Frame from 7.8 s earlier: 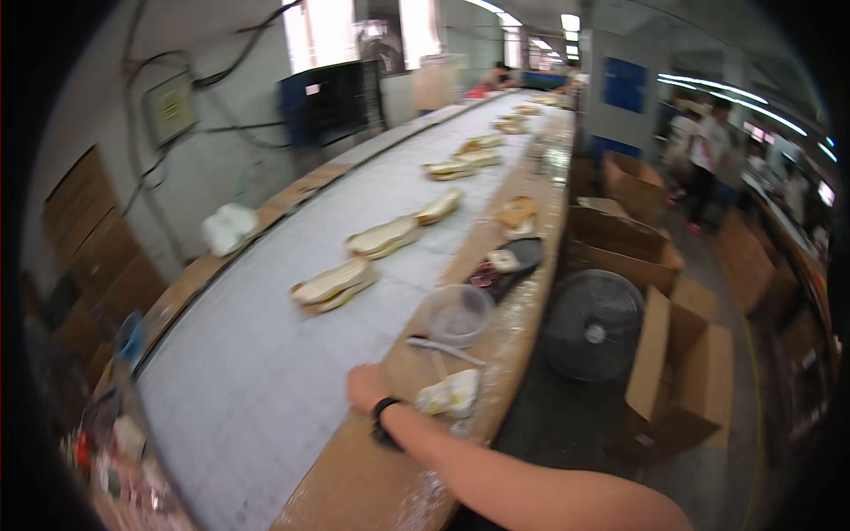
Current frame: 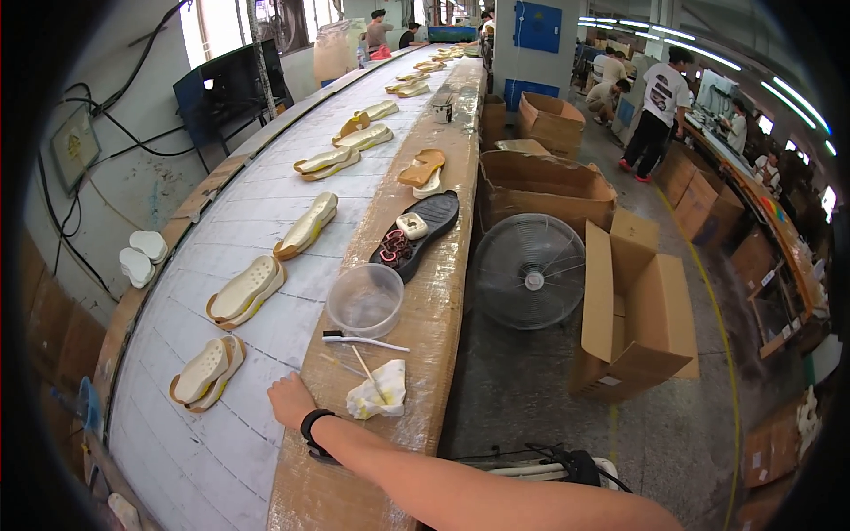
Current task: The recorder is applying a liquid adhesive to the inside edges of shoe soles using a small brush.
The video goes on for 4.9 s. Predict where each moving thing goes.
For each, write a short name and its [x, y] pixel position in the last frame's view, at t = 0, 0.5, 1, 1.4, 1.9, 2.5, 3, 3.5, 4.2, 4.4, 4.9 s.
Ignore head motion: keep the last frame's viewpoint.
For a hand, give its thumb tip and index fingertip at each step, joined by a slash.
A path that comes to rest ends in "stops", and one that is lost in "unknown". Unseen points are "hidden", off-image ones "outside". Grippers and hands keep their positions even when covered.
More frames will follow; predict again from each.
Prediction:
pair of cream and tan shoe soles: [207, 373] [207, 373] [207, 373] [207, 373] [207, 373] [207, 373] [219, 391] [241, 498] outside outside outside
right hand: [278, 402]/[278, 400] [279, 398]/[279, 392] [285, 394]/[285, 388] [288, 389]/[290, 384] [289, 387]/[291, 385] [227, 368]/[235, 364] [221, 366]/[222, 353] [265, 503]/[264, 506] outside outside outside

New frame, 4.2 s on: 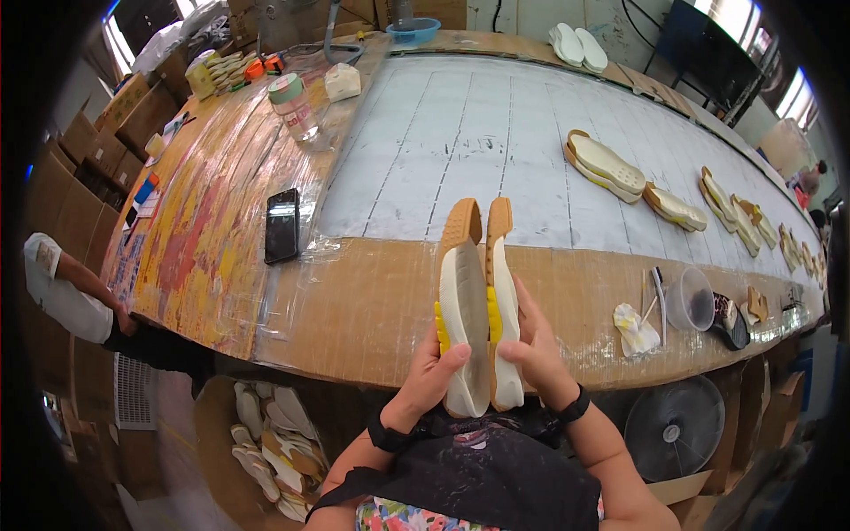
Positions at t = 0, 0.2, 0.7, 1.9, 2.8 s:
pair of cream and tan shoe soles: [478, 305] [485, 311] [492, 320] [444, 301] [404, 333]
pair of cream and tan shoe soles: [604, 166] [604, 166] [604, 166] [604, 166] [579, 171]
left hand: [468, 347]/[464, 306] [478, 353]/[462, 302] [453, 332]/[458, 309] [419, 293]/[442, 281] [394, 327]/[366, 303]
right hand: [492, 350]/[509, 276] [497, 373]/[509, 285] [488, 387]/[523, 293] [470, 390]/[518, 300] [618, 177]/[625, 183]

